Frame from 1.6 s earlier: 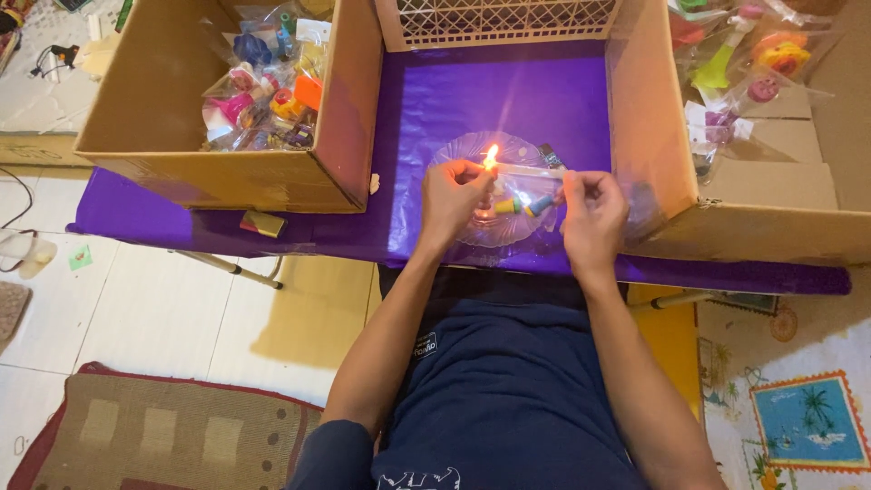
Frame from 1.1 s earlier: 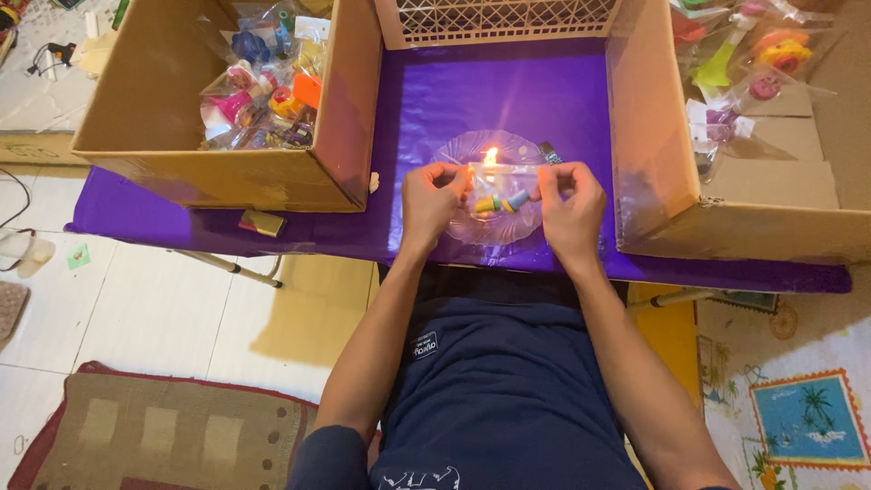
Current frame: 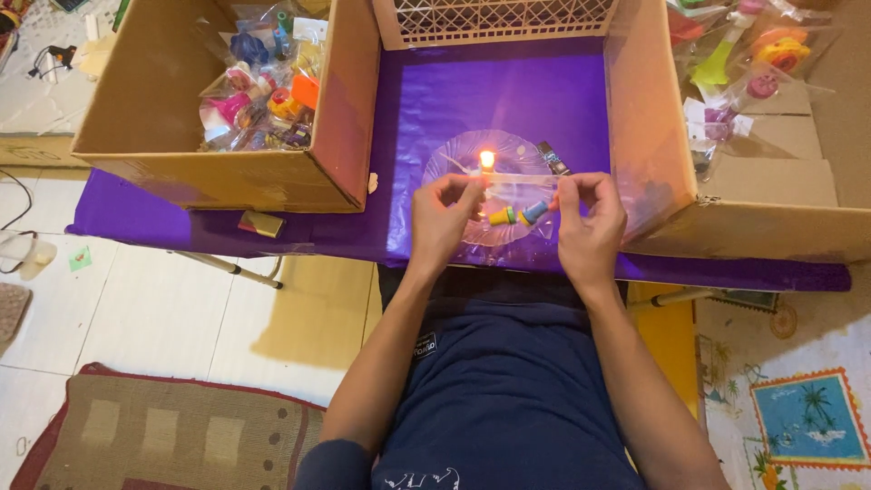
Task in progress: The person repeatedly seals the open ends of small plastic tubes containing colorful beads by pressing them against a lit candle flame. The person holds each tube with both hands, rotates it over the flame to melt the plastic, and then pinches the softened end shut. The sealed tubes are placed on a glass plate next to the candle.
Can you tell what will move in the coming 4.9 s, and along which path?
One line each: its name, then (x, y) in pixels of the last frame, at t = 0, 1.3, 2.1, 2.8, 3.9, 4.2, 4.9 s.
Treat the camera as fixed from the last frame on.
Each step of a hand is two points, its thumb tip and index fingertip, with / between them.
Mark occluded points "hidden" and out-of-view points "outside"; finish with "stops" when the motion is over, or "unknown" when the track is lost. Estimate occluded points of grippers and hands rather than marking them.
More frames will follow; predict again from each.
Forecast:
clear plastic bag with blue and yellow toy: (519, 207) (505, 245) (505, 254) (510, 255) (515, 258) stops
left hand: (485, 183)/(485, 184) (491, 219)/(489, 220) (504, 228)/(502, 221) stops
right hand: (568, 177)/(564, 187) (551, 220)/(547, 223) (520, 232)/(521, 229) (526, 230)/(525, 229) (527, 228)/(527, 232) (530, 230)/(530, 229) (538, 229)/(537, 233)

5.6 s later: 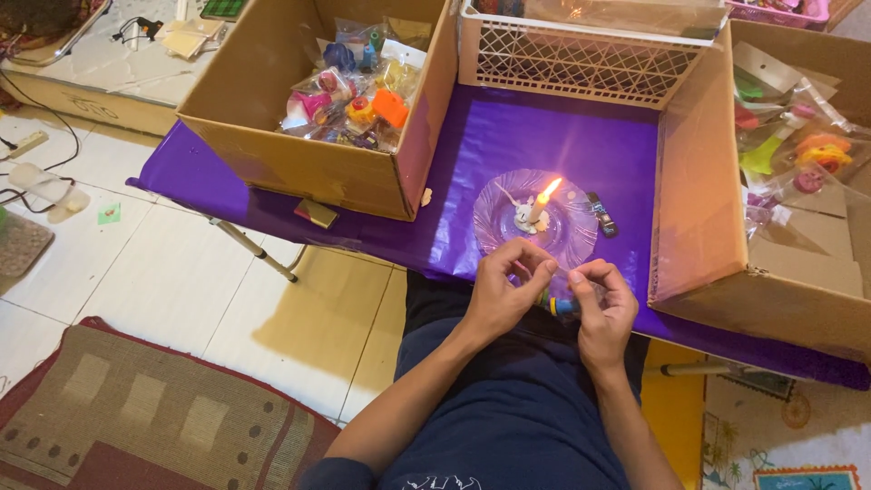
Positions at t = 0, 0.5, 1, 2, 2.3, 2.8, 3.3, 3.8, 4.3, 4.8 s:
clear plastic bag with blue and yellow toy: (559, 297) (554, 288) (556, 279) (544, 238) (536, 229) (527, 228) (527, 225) (533, 221) (543, 220) (554, 221)
left hand: (556, 262)/(554, 259) (545, 250)/(547, 249) (541, 241)/(547, 239) (521, 209)/(520, 210) (509, 207)/(508, 208) (499, 210)/(502, 213) (497, 209)/(501, 212) (504, 203)/(504, 206) (516, 200)/(516, 205) (524, 198)/(523, 204)
right hand: (573, 271)/(572, 275) (576, 267)/(572, 271) (590, 257)/(583, 263) (580, 217)/(577, 221) (568, 205)/(564, 211) (556, 200)/(554, 208) (555, 199)/(554, 205) (562, 196)/(561, 202) (576, 194)/(574, 201) (586, 197)/(585, 203)

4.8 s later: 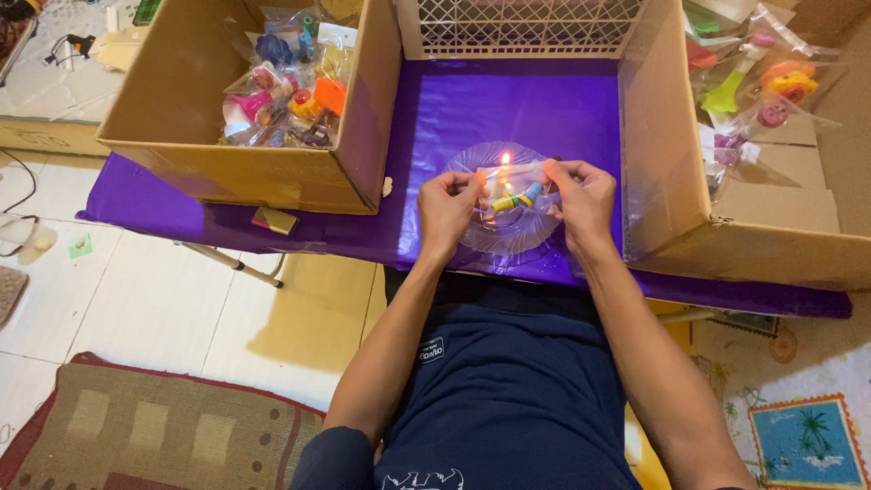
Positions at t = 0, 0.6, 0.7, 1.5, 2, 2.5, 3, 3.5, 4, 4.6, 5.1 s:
clear plastic bag with blue and yellow toy: (516, 195) (529, 195) (532, 196) (533, 242) (520, 263) (522, 266) (522, 265) (526, 263) (526, 268) (517, 272) (527, 247)
left hand: (481, 176)/(482, 181) (500, 176)/(499, 178) (505, 179)/(506, 179) (497, 217)/(497, 216) (496, 229)/(495, 236) (500, 236)/(501, 240) (501, 229)/(508, 248) (516, 237)/(516, 231) (520, 244)/(517, 236) (516, 238)/(514, 232) (502, 224)/(500, 221)
right hand: (546, 165)/(545, 170) (566, 166)/(565, 173) (569, 167)/(568, 176) (580, 209)/(576, 214) (566, 225)/(560, 233) (568, 229)/(562, 237) (570, 229)/(564, 237) (565, 231)/(559, 237) (550, 235)/(544, 241) (538, 239)/(531, 236) (546, 214)/(543, 224)

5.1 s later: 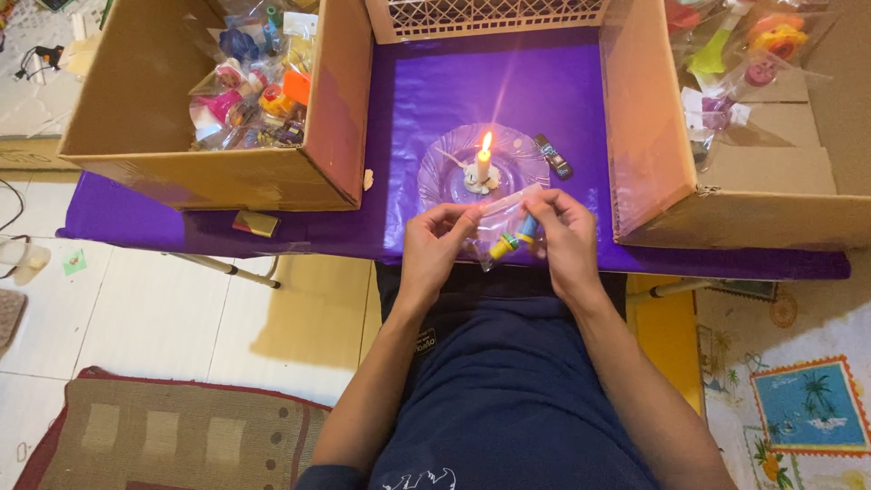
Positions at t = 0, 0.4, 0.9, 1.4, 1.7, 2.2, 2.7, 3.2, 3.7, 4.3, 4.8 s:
clear plastic bag with blue and yellow toy: (510, 233) (514, 186) (513, 181) (509, 175) (506, 174) (495, 179) (484, 190) (474, 196) (465, 210) (480, 250) (496, 264)
left hand: (482, 212)/(481, 208) (481, 178)/(479, 175) (481, 167)/(481, 169) (472, 162)/(475, 167) (470, 162)/(472, 167) (461, 167)/(462, 173) (450, 177)/(452, 185) (440, 184)/(443, 191) (430, 201)/(431, 206) (439, 232)/(442, 233) (456, 243)/(455, 238)
right hand: (528, 198)/(525, 208) (533, 156)/(525, 162) (533, 151)/(525, 158) (531, 146)/(523, 157) (525, 145)/(519, 156) (515, 148)/(511, 160) (502, 157)/(498, 167) (496, 162)/(492, 174) (482, 176)/(480, 185) (510, 211)/(506, 202) (528, 226)/(525, 225)

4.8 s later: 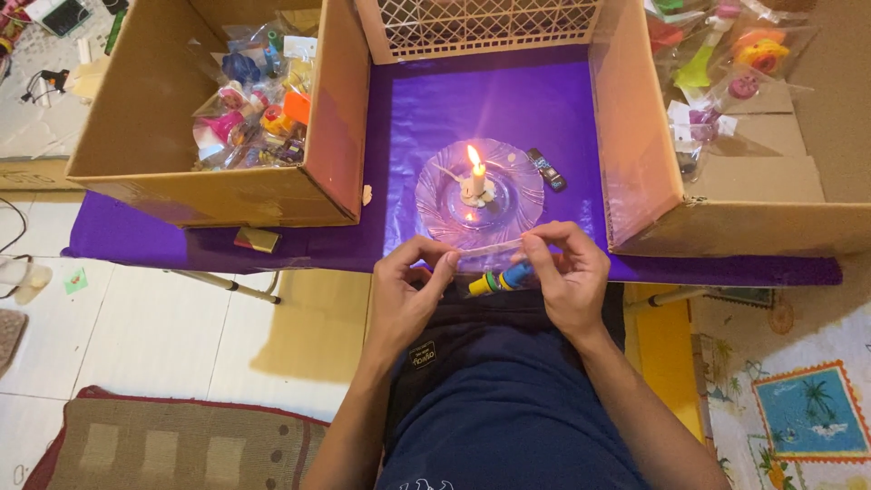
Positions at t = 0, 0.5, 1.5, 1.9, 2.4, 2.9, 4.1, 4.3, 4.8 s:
clear plastic bag with blue and yellow toy: (495, 274) (503, 272) (509, 279) (508, 277) (505, 273) (502, 273) (502, 269) (498, 263) (482, 238)
left hand: (456, 254)/(454, 249) (491, 257)/(489, 253) (505, 265)/(505, 253) (508, 267)/(509, 255) (501, 257)/(502, 254) (495, 255)/(495, 249) (491, 243)/(500, 238) (480, 233)/(489, 232) (465, 206)/(464, 207)
right hand: (526, 236)/(523, 236) (519, 248)/(513, 245) (515, 258)/(512, 259) (513, 256)/(511, 258) (509, 256)/(509, 254) (506, 260)/(510, 246) (513, 242)/(508, 246) (519, 233)/(515, 240) (503, 210)/(502, 216)

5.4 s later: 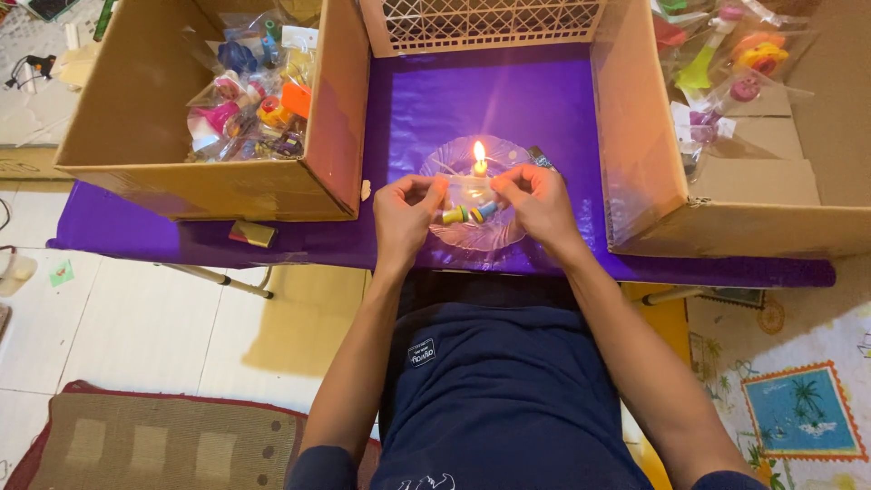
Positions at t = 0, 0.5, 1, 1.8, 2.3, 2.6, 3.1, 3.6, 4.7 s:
clear plastic bag with blue and yellow toy: (470, 207) (463, 198) (467, 195) (474, 192) (483, 190) (489, 192) (499, 193) (509, 197) (511, 246)
left hand: (448, 184)/(447, 184) (440, 177)/(441, 179) (445, 177)/(447, 177) (451, 174)/(453, 177) (461, 171)/(464, 172) (468, 171)/(468, 172) (474, 174)/(474, 172) (490, 174)/(484, 177) (483, 218)/(485, 221)
right hand: (493, 181)/(494, 188) (488, 174)/(488, 181) (494, 170)/(495, 177) (501, 167)/(502, 172) (509, 165)/(512, 174) (516, 165)/(519, 176) (527, 169)/(529, 179) (540, 176)/(541, 184) (546, 225)/(544, 233)

